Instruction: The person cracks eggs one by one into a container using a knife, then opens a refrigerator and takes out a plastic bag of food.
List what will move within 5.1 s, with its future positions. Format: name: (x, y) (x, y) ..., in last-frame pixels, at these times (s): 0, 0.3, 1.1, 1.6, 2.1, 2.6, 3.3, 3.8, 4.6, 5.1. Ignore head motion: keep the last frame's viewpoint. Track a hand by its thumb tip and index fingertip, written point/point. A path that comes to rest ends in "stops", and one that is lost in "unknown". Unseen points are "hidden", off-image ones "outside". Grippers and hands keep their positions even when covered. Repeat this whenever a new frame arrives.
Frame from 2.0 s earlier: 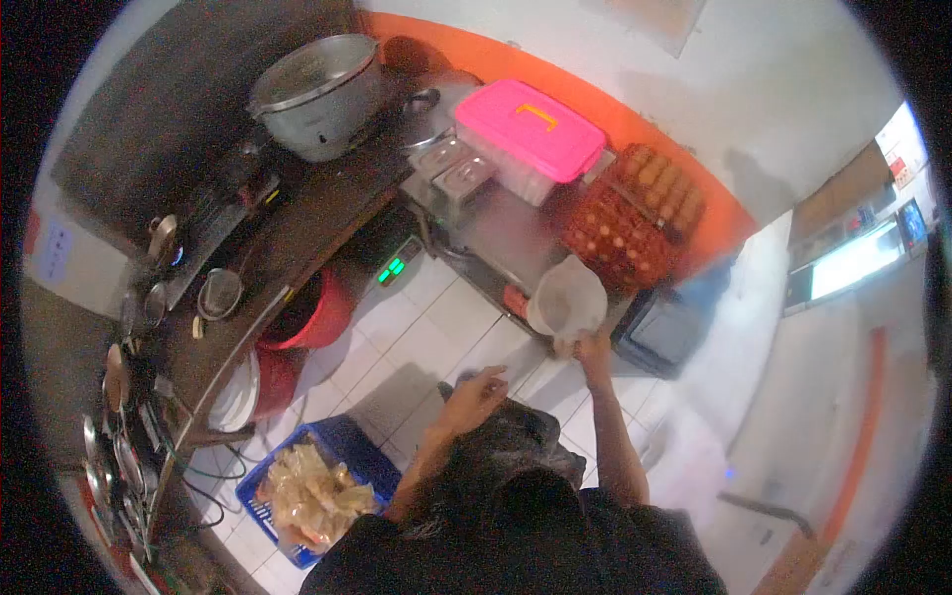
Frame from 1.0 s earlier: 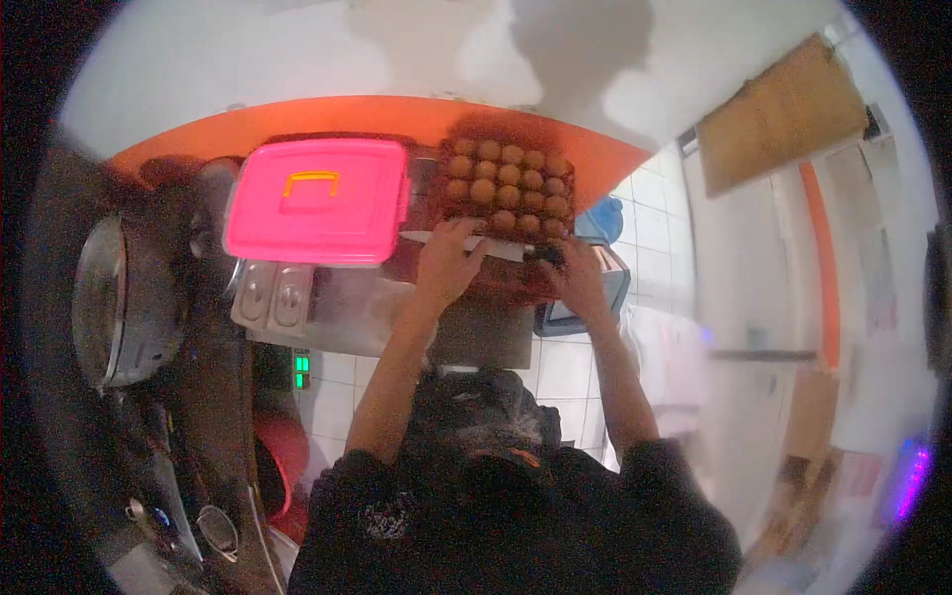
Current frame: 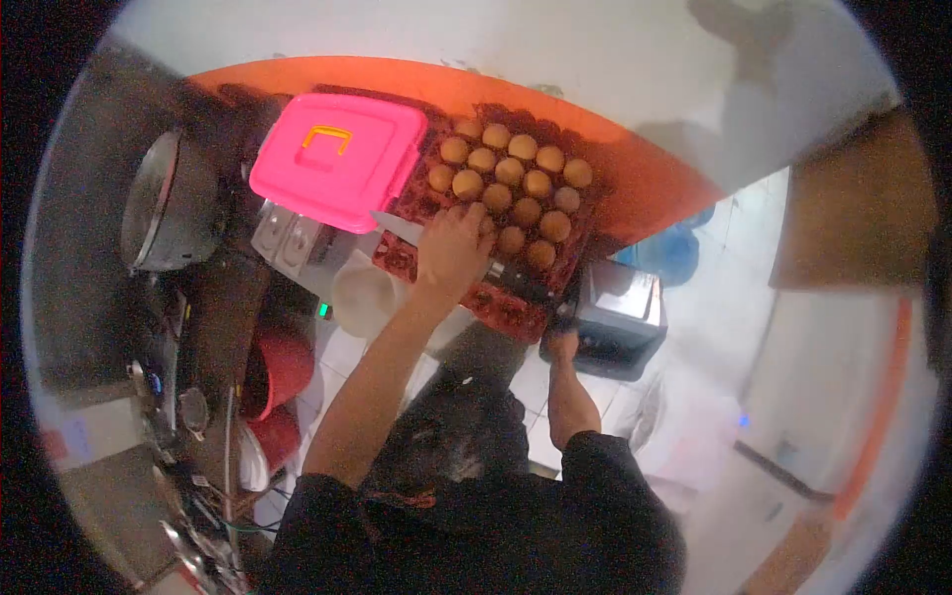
large kitchen knife with black handle: (479, 263) (479, 263) (479, 263) (479, 263) (479, 263) (462, 258) (608, 410) (627, 400) (645, 381) (679, 370)
gray swing-top trash bin lid: (613, 315) (628, 318) (532, 437) (551, 397) stops
brown egg: (483, 228) (477, 223) hidden hidden (344, 242) (348, 329) (593, 393) (618, 379) (636, 360) (641, 383)
left hand: (483, 230)/(475, 216) (482, 230)/(474, 213) (483, 238)/(478, 212) (488, 229)/(472, 205) (316, 253)/(330, 238) (323, 333)/(336, 317) (586, 415)/(595, 389) (624, 406)/(628, 381) (646, 371)/(644, 366) (642, 395)/(642, 380)
right hand: (547, 319)/(561, 316) (584, 341)/(598, 340) (514, 435)/(522, 439) (495, 417)/(496, 414) (489, 350)/(505, 324) (476, 300)/(492, 274) (589, 454)/(610, 442) (623, 450)/(636, 438) (643, 429)/(653, 417) (647, 400)/(653, 393)

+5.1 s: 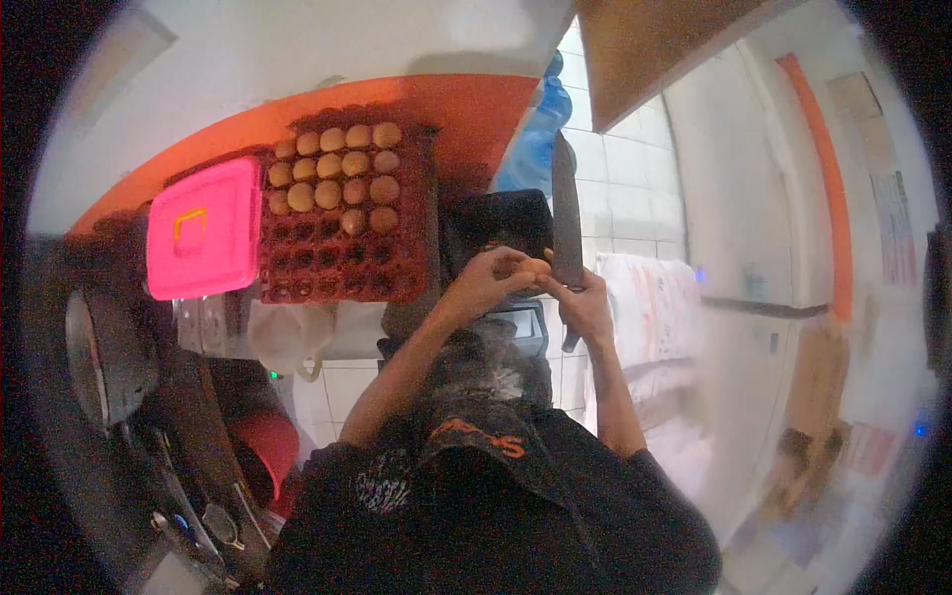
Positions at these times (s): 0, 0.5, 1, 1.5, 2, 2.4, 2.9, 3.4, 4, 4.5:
translucent plastic measuring jug: (290, 336) (290, 336) (313, 346) (386, 336) (351, 349) stops
large kitchen knife with black handle: (567, 241) (492, 261) (458, 247) (448, 265) (391, 275) (380, 278) (364, 285) (507, 229) (470, 232) (433, 242)
brown egg: (535, 271) (464, 313) (434, 314) (416, 323) (383, 337) (377, 333) (369, 336) (459, 284) hidden hidden
brown egg: (353, 222) (353, 222) (353, 222) (353, 222) (353, 222) (353, 222) (353, 222) (353, 222) (347, 220) (361, 278)
left hand: (531, 277)/(529, 266) (323, 329)/(306, 322) (347, 361)/(332, 346) (408, 372)/(407, 357) (381, 353)/(370, 328) (379, 350)/(367, 322) (365, 363)/(353, 331) (439, 315)/(430, 284) (352, 228)/(333, 209) (355, 294)/(342, 272)
right hand: (540, 279)/(547, 272) (473, 318)/(474, 300) (443, 316)/(445, 299) (420, 331)/(422, 307) (399, 347)/(399, 321) (390, 346)/(388, 313) (388, 344)/(375, 305) (476, 298)/(484, 268) (469, 277)/(467, 277) (433, 301)/(439, 292)

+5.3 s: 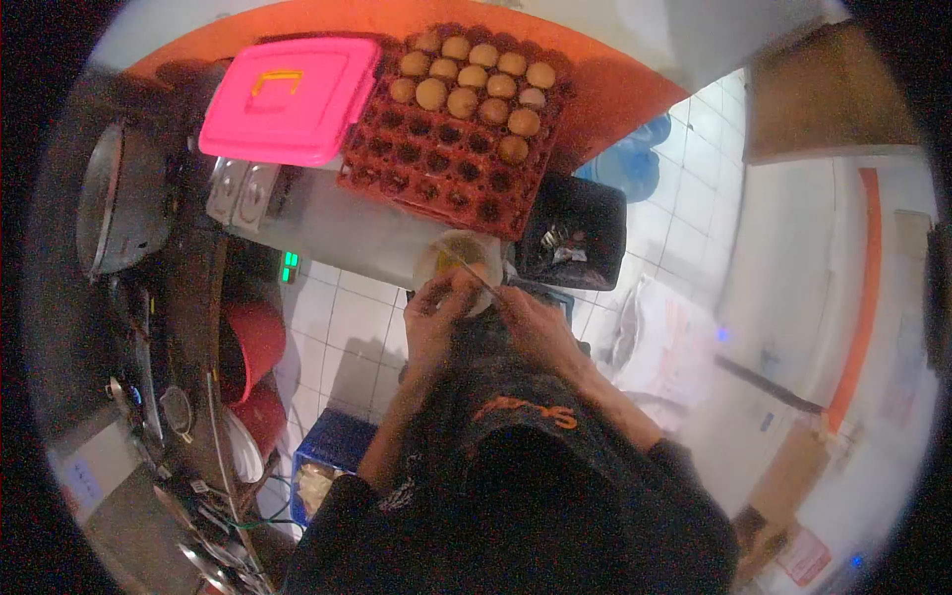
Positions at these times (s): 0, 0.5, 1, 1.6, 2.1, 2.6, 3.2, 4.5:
large kitchen knife with black handle: (464, 266) (465, 270) (464, 248) (543, 221) (541, 224) (468, 229) (526, 215) (565, 194)
brown egg: (460, 283) (460, 282) (464, 283) (521, 273) (529, 275) (472, 281) (504, 266) hidden
brown egg: (512, 149) (512, 149) (512, 149) (512, 149) (512, 149) (512, 149) (512, 149) (498, 169)
left hand: (467, 286)/(463, 273) (454, 285)/(461, 280) (458, 286)/(463, 277) (520, 291)/(510, 259) (535, 293)/(530, 267) (474, 297)/(463, 273) (503, 287)/(501, 250) (508, 190)/(493, 159)
right hand: (502, 312)/(498, 295) (497, 309)/(497, 299) (492, 301)/(501, 288) (532, 291)/(537, 268) (540, 292)/(542, 266) (486, 297)/(487, 268) (527, 287)/(530, 258) (564, 255)/(567, 252)

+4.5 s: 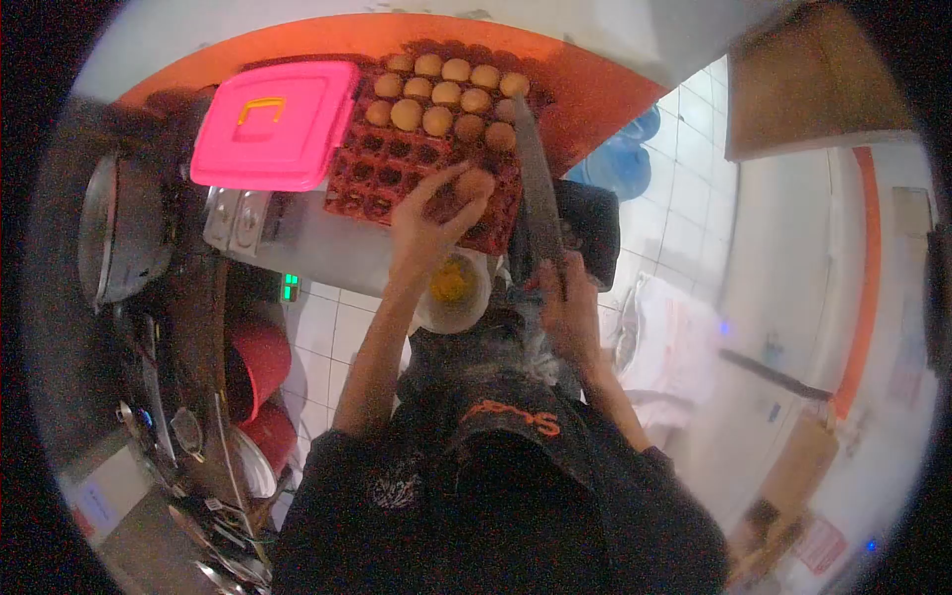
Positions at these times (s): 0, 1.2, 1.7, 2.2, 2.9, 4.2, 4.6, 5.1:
large kitchen knife with black handle: (541, 205) (440, 269) (441, 240) (436, 241) (606, 221) (448, 274) (464, 268) (547, 243)
brown egg: (474, 184) (443, 274) (452, 291) (447, 292) (577, 262) hidden hidden hidden
brown egg: (500, 137) (500, 137) (500, 137) (500, 137) (500, 137) (447, 292) (437, 291) (420, 299)
left hand: (482, 207)/(465, 176) (431, 284)/(433, 278) (447, 306)/(437, 282) (441, 317)/(432, 282) (549, 294)/(555, 254) (456, 306)/(433, 280) (445, 305)/(424, 281) (431, 315)/(411, 287)
right hand: (544, 267)/(548, 263) (483, 320)/(492, 308) (462, 316)/(464, 263) (466, 306)/(458, 255) (578, 287)/(591, 256) (495, 332)/(488, 305) (503, 315)/(500, 293) (559, 298)/(558, 293)

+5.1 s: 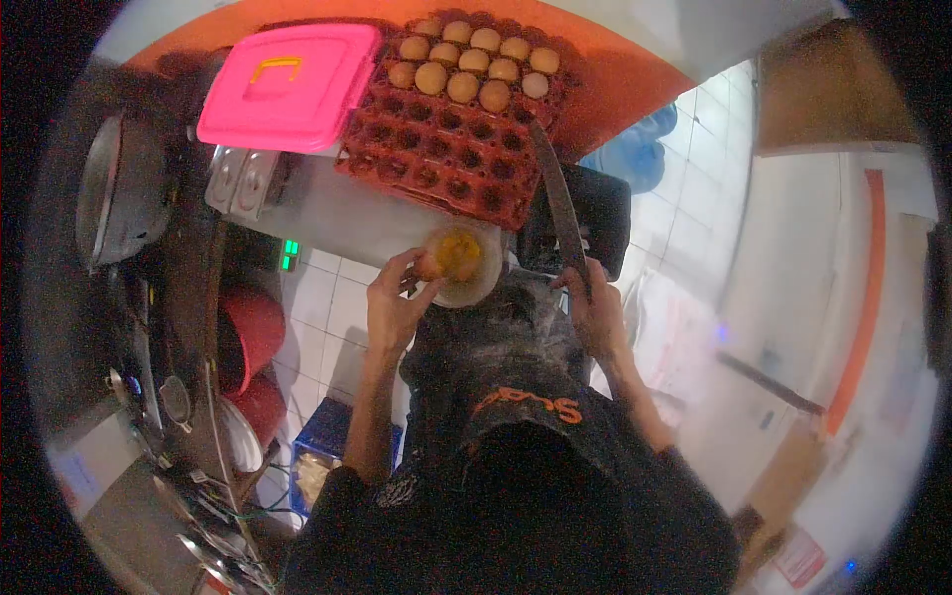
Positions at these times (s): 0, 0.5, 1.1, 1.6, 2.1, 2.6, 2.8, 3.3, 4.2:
large kitchen knife with black handle: (564, 217) (624, 237) (658, 255) (658, 259) (649, 248) (645, 230) (652, 237) (669, 259) (602, 233)
brown egg: (428, 266) (522, 241) hidden hidden hidden hidden hidden hidden hidden
brown egg: (463, 86) (463, 86) (463, 86) (463, 86) (463, 86) (463, 86) (463, 86) (463, 86) (452, 111)
left hand: (440, 282)/(422, 252) (517, 268)/(506, 234) (466, 246)/(462, 241) (473, 255)/(470, 252) (471, 263)/(471, 252) (470, 254)/(464, 245) (545, 244)/(545, 226) (478, 103)/(469, 82) (454, 122)/(443, 102)
right hand: (572, 274)/(571, 269) (609, 289)/(605, 276) (640, 297)/(635, 288) (641, 296)/(636, 288) (633, 287)/(628, 283) (630, 277)/(629, 269) (638, 280)/(632, 273) (653, 293)/(645, 282) (594, 284)/(592, 275)

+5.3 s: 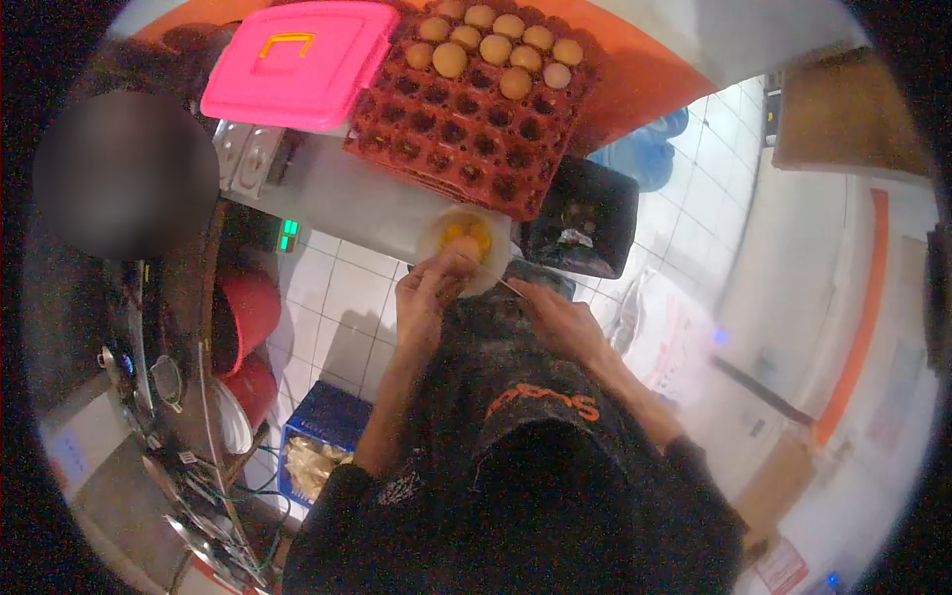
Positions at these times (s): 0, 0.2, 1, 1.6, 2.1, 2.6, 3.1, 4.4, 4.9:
large kitchen knife with black handle: (488, 272) (489, 271) (450, 197) (446, 219) (633, 201) (624, 213) (487, 204) (473, 219) (464, 200)
brown egg: (463, 251) (463, 249) (466, 252) (469, 258) (594, 227) hidden hidden hidden hidden
brown egg: (515, 83) (515, 83) (515, 83) (515, 83) (515, 83) (514, 86) (464, 212) (456, 253) (472, 247)
left hand: (442, 258)/(455, 258) (441, 256)/(455, 258) (466, 267)/(455, 238) (449, 267)/(452, 234) (562, 243)/(576, 201) (529, 93)/(517, 63) (467, 211)/(465, 192) (445, 245)/(454, 241) (473, 268)/(460, 236)
right hand: (524, 309)/(514, 284) (527, 310)/(520, 288) (474, 272)/(476, 219) (483, 273)/(480, 227) (593, 257)/(611, 227) (616, 254)/(612, 239) (528, 269)/(526, 252) (499, 287)/(504, 256) (485, 268)/(485, 230)

